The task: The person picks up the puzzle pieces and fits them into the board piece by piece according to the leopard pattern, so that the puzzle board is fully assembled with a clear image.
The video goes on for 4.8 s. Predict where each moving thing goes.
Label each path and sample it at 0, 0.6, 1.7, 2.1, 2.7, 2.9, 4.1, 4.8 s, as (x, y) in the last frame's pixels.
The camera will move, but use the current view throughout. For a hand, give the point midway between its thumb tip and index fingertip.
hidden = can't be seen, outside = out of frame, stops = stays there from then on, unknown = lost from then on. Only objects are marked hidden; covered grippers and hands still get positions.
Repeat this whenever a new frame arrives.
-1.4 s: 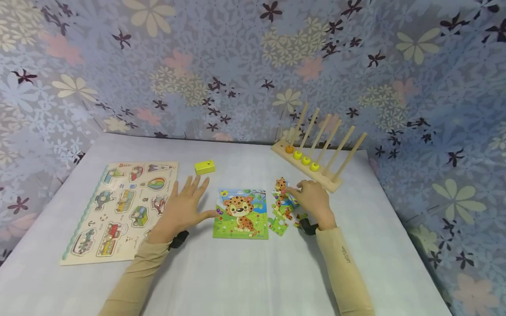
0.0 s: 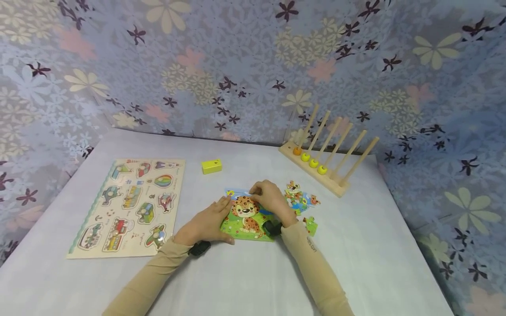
leopard face puzzle piece: (293, 189) (293, 189) (291, 189) (292, 188) (275, 187) (254, 203) (248, 211) (248, 212)
right hand: (255, 196) (253, 199) (299, 187) (301, 187) (286, 186) (267, 199) (259, 209) (259, 208)

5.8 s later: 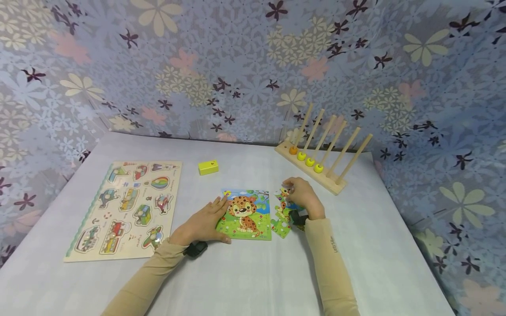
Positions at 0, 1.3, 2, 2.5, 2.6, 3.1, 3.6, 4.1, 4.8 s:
leopard cheek and grass puzzle piece: (285, 193) (233, 207) (230, 211) (232, 212) (233, 212) (232, 212) (233, 213) (229, 213) (229, 213)
right hand: (290, 190) (242, 203) (242, 204) (245, 210) (246, 211) (246, 208) (246, 208) (277, 189) (314, 198)

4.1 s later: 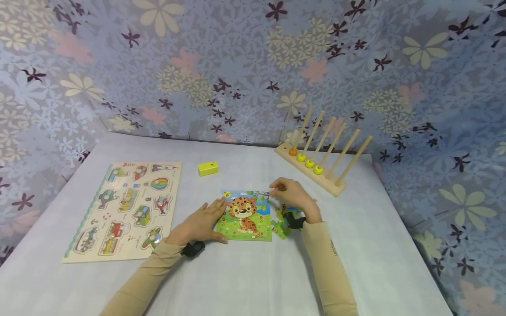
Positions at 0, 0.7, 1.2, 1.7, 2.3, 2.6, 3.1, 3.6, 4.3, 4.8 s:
sky and leopard ear corner puzzle piece: (307, 200) (305, 198) (270, 185) (244, 189) (234, 195) (231, 197) stops
right hand: (277, 190) (313, 199) (276, 187) (247, 188) (240, 196) (238, 195) (238, 196) (258, 191) (290, 208) (289, 196)

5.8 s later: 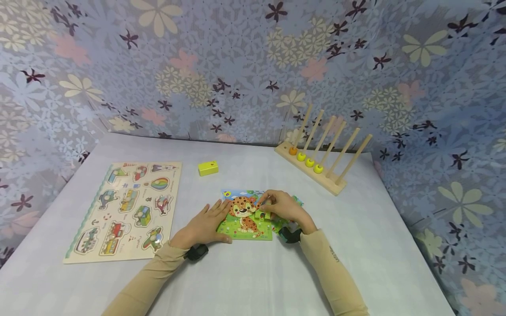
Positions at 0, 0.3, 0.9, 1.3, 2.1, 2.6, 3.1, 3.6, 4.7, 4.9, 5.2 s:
sky and leaves corner puzzle piece: (297, 202) (297, 202) (297, 202) (297, 202) (296, 199) (292, 195) (277, 191) (260, 193) stops
right hand: (265, 206) (262, 207) (261, 207) (263, 205) (296, 196) (290, 197) (279, 190) (267, 190) (265, 197) stops

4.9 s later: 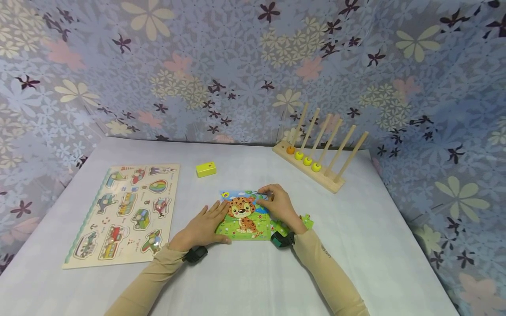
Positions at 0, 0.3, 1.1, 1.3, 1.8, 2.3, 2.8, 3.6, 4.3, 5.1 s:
leopard paws puzzle piece: (285, 214) (285, 214) (285, 214) (282, 212) (284, 210) (279, 204) (251, 219) (247, 225) stops
right hand: (264, 196) (263, 196) (290, 196) (290, 203) (288, 208) (283, 204) (257, 212) (253, 221) (252, 224) (299, 209)

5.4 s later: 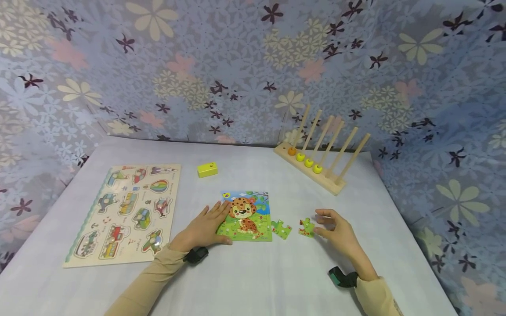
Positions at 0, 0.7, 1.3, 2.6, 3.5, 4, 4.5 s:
leopard tail corner puzzle piece: (307, 227) (304, 215) (266, 218) (262, 230) stops
right hand: (319, 218) (307, 217) (275, 215) (268, 220) (267, 220) (282, 215) (284, 225)

